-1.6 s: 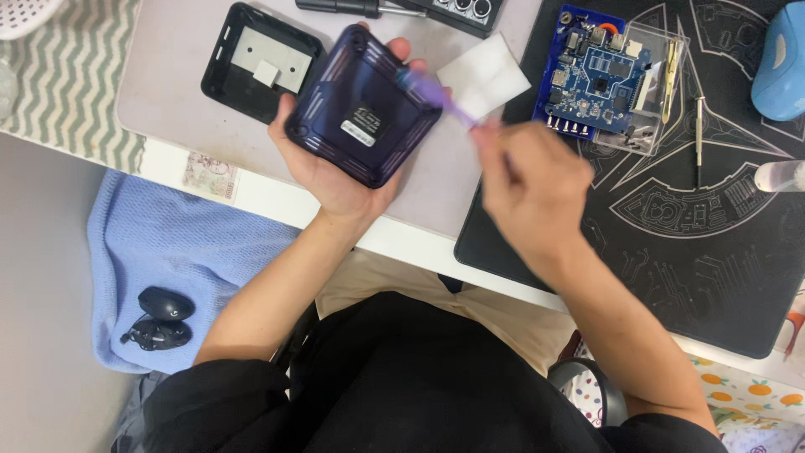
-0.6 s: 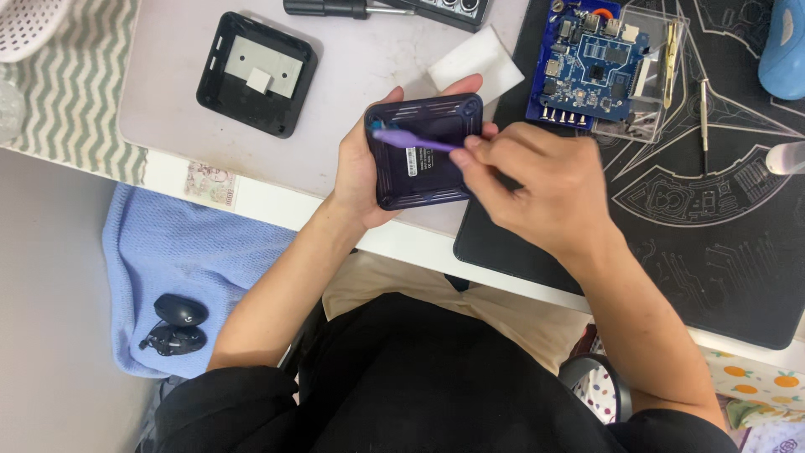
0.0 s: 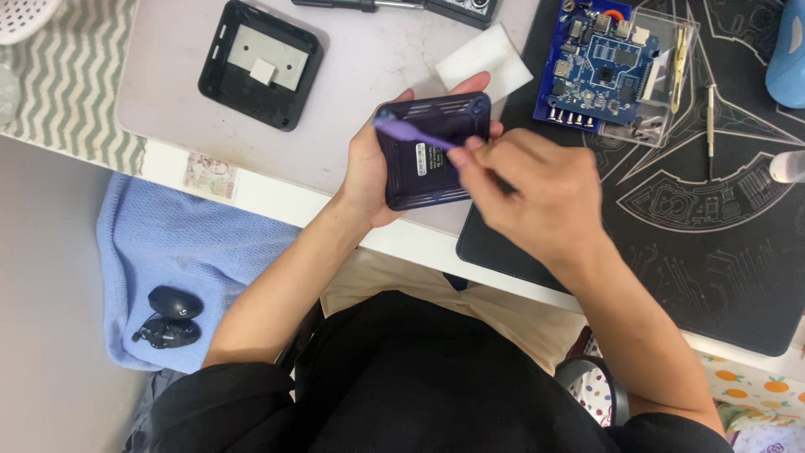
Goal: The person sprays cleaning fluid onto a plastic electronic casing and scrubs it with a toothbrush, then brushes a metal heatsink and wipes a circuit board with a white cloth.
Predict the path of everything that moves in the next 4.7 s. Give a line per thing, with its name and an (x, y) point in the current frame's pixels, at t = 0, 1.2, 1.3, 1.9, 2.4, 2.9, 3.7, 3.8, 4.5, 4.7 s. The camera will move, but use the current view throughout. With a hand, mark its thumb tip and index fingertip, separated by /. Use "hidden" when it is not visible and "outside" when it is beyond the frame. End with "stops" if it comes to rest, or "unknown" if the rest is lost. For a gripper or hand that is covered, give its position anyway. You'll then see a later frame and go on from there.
dark blue plastic casing cover: (434, 151) (432, 144) (429, 144) (430, 144) (429, 142) (418, 133) (433, 146) (424, 133) (416, 136) (415, 137)
purple toothbrush: (448, 146) (447, 140) (438, 150) (442, 156) (437, 159) (438, 162) (432, 152) (435, 154) (497, 117) (500, 115)
left hand: (408, 91)/(482, 81) (395, 87)/(468, 61) (388, 88)/(463, 63) (388, 88)/(466, 62) (388, 89)/(466, 60) (373, 82)/(445, 46) (397, 97)/(469, 69) (382, 84)/(452, 51) (372, 85)/(462, 66) (373, 85)/(463, 66)
right hand: (458, 151)/(479, 168) (453, 146)/(474, 166) (446, 151)/(466, 172) (450, 162)/(473, 181) (445, 166)/(465, 182) (448, 165)/(469, 183) (444, 155)/(462, 173) (444, 157)/(464, 175) (508, 125)/(520, 148) (510, 122)/(523, 149)

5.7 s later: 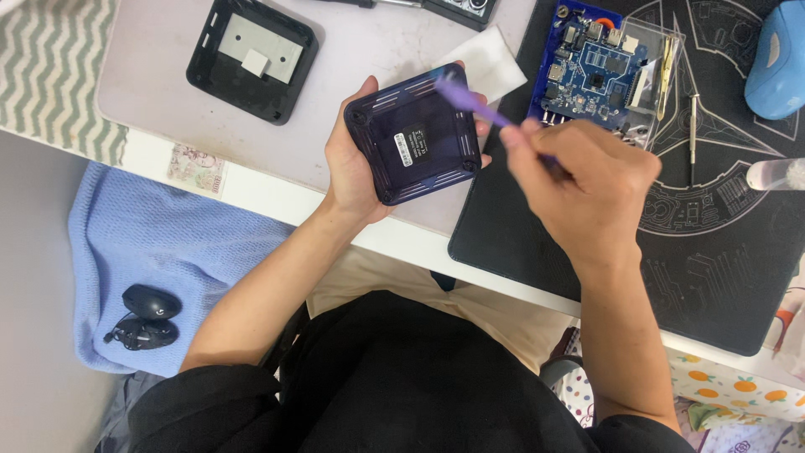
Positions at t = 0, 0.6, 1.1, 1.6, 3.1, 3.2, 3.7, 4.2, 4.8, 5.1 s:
dark blue plastic casing cover: (413, 135) (414, 136) (406, 127) (362, 103) (335, 90) (351, 100) (374, 98) stops
purple toothbrush: (501, 121) (512, 109) (523, 107) (486, 141) (483, 146) (473, 149) (431, 187) (432, 179) stops
left hand: (371, 82)/(457, 77) (372, 79)/(466, 84) (339, 74)/(452, 64) (256, 59)/(392, 42) (213, 23)/(376, 29) (236, 30)/(396, 39) (261, 41)/(415, 39) (267, 41)/(414, 43) (277, 48)/(416, 45) (272, 47)/(415, 45)
right hand: (512, 125)/(527, 149) (527, 113)/(545, 146) (535, 114)/(554, 137) (490, 144)/(511, 163) (490, 145)/(513, 164) (477, 150)/(499, 167) (434, 190)/(464, 202) (435, 182)/(468, 198) (436, 181)/(464, 196) (430, 185)/(463, 199)

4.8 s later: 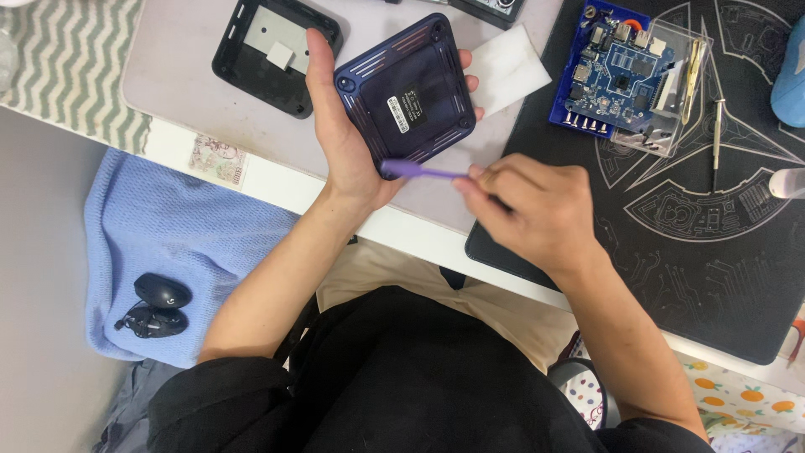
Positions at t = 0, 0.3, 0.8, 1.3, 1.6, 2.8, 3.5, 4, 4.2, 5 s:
dark blue plastic casing cover: (405, 96) (401, 93) (317, 48) (173, 8) (312, 52) (341, 85) stops
purple toothbrush: (455, 176) (453, 178) (515, 115) (471, 135) (471, 138) (485, 125) stops
blue circuit board: (620, 76) (620, 76) (620, 76) (620, 76) (620, 76) (620, 76) (637, 77) (696, 89) (664, 113) (616, 92)
left hand: (310, 41)/(447, 41) (306, 40)/(447, 41) (254, 15)/outside (285, 57)/outside (360, 139)/outside (380, 85)/(375, 5) outside outside/(682, 16) (587, 8)/(687, 67) (545, 15)/(631, 67)
right hand: (459, 179)/(486, 194) (453, 183)/(485, 198) (520, 127)/(532, 127) (484, 145)/(487, 143) (484, 144)/(488, 141) (623, 114)/(634, 83) (637, 136)/(671, 34) (683, 144)/outside (687, 149)/outside (611, 179)/outside

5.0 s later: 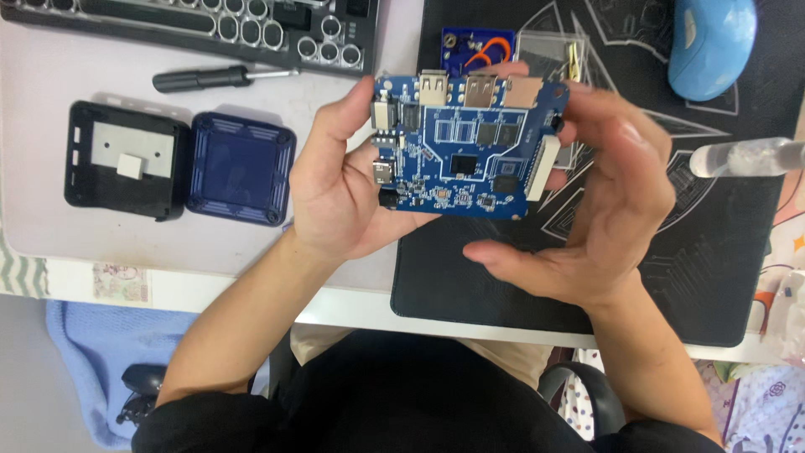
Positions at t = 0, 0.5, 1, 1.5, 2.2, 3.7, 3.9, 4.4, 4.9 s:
blue circuit board: (465, 146) (488, 160) (492, 163) (484, 154) (491, 161) hidden (337, 48) (369, 64) (407, 86)
white cloth pad: (373, 117) (373, 117) (373, 117) (373, 117) (373, 117) (362, 147) (392, 192) (512, 195) (512, 206)
left hand: (371, 85)/(491, 101) (412, 103)/(517, 118) (423, 107)/(527, 110) (406, 100)/(515, 98) (420, 108)/(515, 118) unknown
right hand: (470, 250)/(618, 132) (503, 189)/(585, 108) (495, 177)/(580, 111) (603, 183)/(616, 112) (494, 181)/(576, 124) (379, 184)/(354, 153) (385, 216)/(356, 181) (498, 241)/(517, 172) (492, 222)/(499, 172)

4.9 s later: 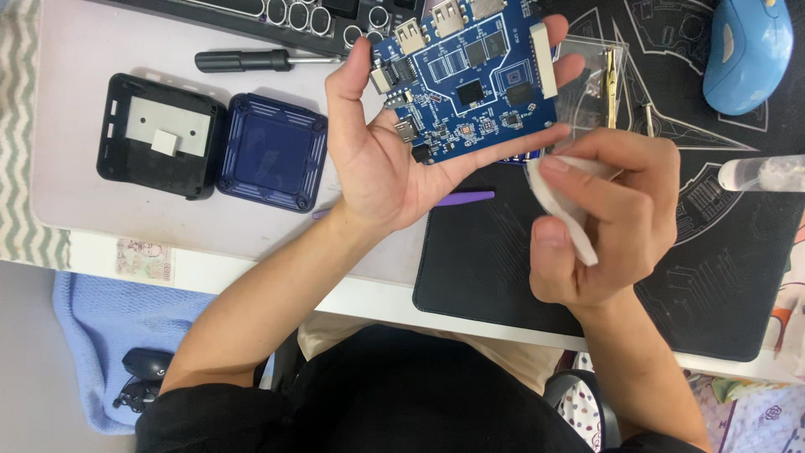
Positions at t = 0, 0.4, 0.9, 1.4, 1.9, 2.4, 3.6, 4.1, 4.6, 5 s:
blue circuit board: (463, 78) (479, 96) (484, 105) (489, 105) (495, 108) (485, 114) (478, 106) (489, 123) stops
white cloth pad: (562, 201) (540, 167) (518, 168) (525, 162) (537, 167) (549, 164) (609, 203) (554, 193) (552, 196) (552, 189)
left hand: (360, 42)/(515, 12) (389, 70)/(511, 46) (395, 95)/(504, 84) (411, 93)/(531, 74) (412, 95)/(526, 73) (406, 99)/(522, 77) (384, 57)/(539, 51) (402, 91)/(523, 95) (409, 89)/(523, 90) (407, 88)/(518, 91)
right hand: (550, 213)/(556, 166) (498, 149)/(526, 148) (503, 149)/(497, 139) (517, 137)/(507, 138) (528, 142)/(512, 141) (537, 146)/(521, 139) (585, 207)/(578, 168) (513, 153)/(511, 159) (522, 152)/(510, 160) (520, 150)/(513, 155)

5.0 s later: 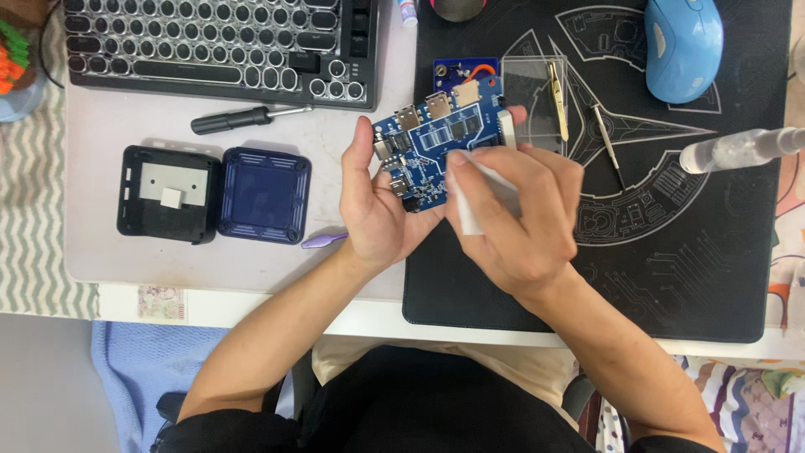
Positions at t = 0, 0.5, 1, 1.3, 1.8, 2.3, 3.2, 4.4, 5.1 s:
blue circuit board: (440, 141) (427, 135) (424, 134) (430, 136) (453, 150) (458, 150) (427, 135) (443, 131) (420, 143)
white cloth pad: (478, 191) (485, 199) (520, 198) (521, 202) (488, 190) (483, 192) (569, 183) (454, 200) (566, 180)
left hand: (362, 123)/(461, 111) (347, 111)/(475, 89) (339, 105)/(469, 83) (347, 108)/(468, 89) (389, 148)/(469, 115) (400, 162)/(478, 103) (341, 104)/(473, 85) (371, 115)/(452, 108) (324, 132)/(408, 100)
right hand: (457, 162)/(449, 167) (468, 160)/(457, 169) (503, 171)/(511, 164) (484, 176)/(499, 169) (464, 161)/(464, 158) (464, 162)/(461, 161) (548, 161)/(559, 139) (432, 178)/(434, 171) (549, 157)/(553, 145)

